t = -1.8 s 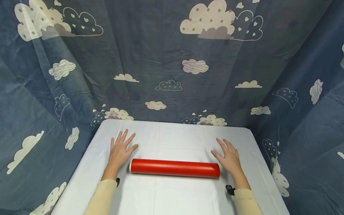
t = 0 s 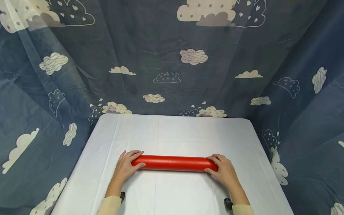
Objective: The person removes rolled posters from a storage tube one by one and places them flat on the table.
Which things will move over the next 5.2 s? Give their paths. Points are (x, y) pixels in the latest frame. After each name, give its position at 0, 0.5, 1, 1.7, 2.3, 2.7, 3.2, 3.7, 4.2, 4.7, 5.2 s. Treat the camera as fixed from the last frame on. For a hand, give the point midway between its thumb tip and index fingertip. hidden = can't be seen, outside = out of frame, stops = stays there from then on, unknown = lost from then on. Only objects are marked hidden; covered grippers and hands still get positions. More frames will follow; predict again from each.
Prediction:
red storage tube: (175, 163) (175, 163) (176, 159) (177, 156) (180, 152) (180, 149) stops
left hand: (149, 157) (152, 159) (153, 160) (155, 159) (158, 156) (159, 155) stops
right hand: (210, 162) (211, 161) (211, 154) (210, 147) (211, 142) (211, 141) (212, 139) (209, 139) (201, 137) (189, 141) (176, 147)

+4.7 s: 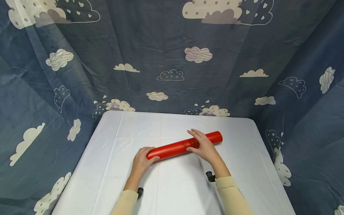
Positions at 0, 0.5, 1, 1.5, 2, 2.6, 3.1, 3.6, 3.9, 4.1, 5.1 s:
left hand: (162, 151) (162, 151) (162, 151) (162, 151) (162, 151) (162, 152) (151, 149) (148, 155) stops
right hand: (191, 139) (178, 145) (170, 150) (165, 152) (164, 153) (162, 153) (162, 154) stops

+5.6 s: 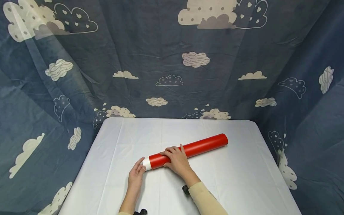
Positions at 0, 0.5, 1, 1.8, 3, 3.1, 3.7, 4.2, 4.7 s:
red storage tube: (189, 150) (192, 149) (194, 148) (195, 148) (200, 146) (200, 146) (202, 145) stops
white rolled poster: (146, 164) (147, 163) (149, 164) (150, 163) (152, 162) stops
right hand: (167, 158) (170, 157) (172, 156) (174, 156) (179, 154) (180, 154) (182, 153) stops

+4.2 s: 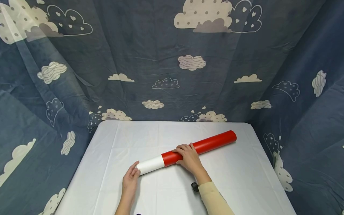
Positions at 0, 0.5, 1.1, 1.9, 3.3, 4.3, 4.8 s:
red storage tube: (200, 148) (201, 147) (203, 148) (205, 147) (208, 146) (210, 144) (211, 144)
left hand: (144, 164) (144, 165) (143, 165) (142, 166) (137, 167) (132, 168) (129, 168)
right hand: (179, 156) (181, 156) (184, 155) (185, 154) (189, 153) (191, 152) (191, 151)

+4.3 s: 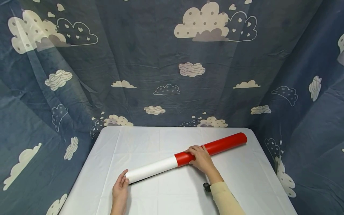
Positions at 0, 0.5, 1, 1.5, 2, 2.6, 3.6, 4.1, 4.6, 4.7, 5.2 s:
red storage tube: (211, 149) (212, 148) (212, 148) (212, 148) (212, 148) (212, 148) (212, 148) (212, 148) (214, 150) (214, 150) (219, 158)
white rolled poster: (152, 170) (150, 170) (149, 169) (147, 169) (146, 169) (143, 170) (138, 169) (135, 170) (136, 170) (136, 170) (140, 176)
left hand: (133, 173) (130, 172) (127, 173) (124, 173) (122, 174) (116, 175) (106, 173) (98, 170) (100, 166) (101, 165) (106, 164)

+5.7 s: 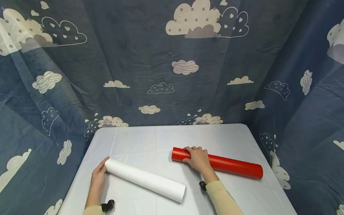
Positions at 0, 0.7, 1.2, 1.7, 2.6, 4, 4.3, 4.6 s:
red storage tube: (217, 163) (215, 169) (215, 168) (215, 168) (215, 168) (213, 167) (211, 165) (208, 161)
white rolled poster: (145, 179) (150, 185) stops
left hand: (113, 161) (120, 158) stops
right hand: (188, 154) (188, 153) (191, 152) (205, 151) (231, 171) (245, 178) (243, 175) (239, 169)

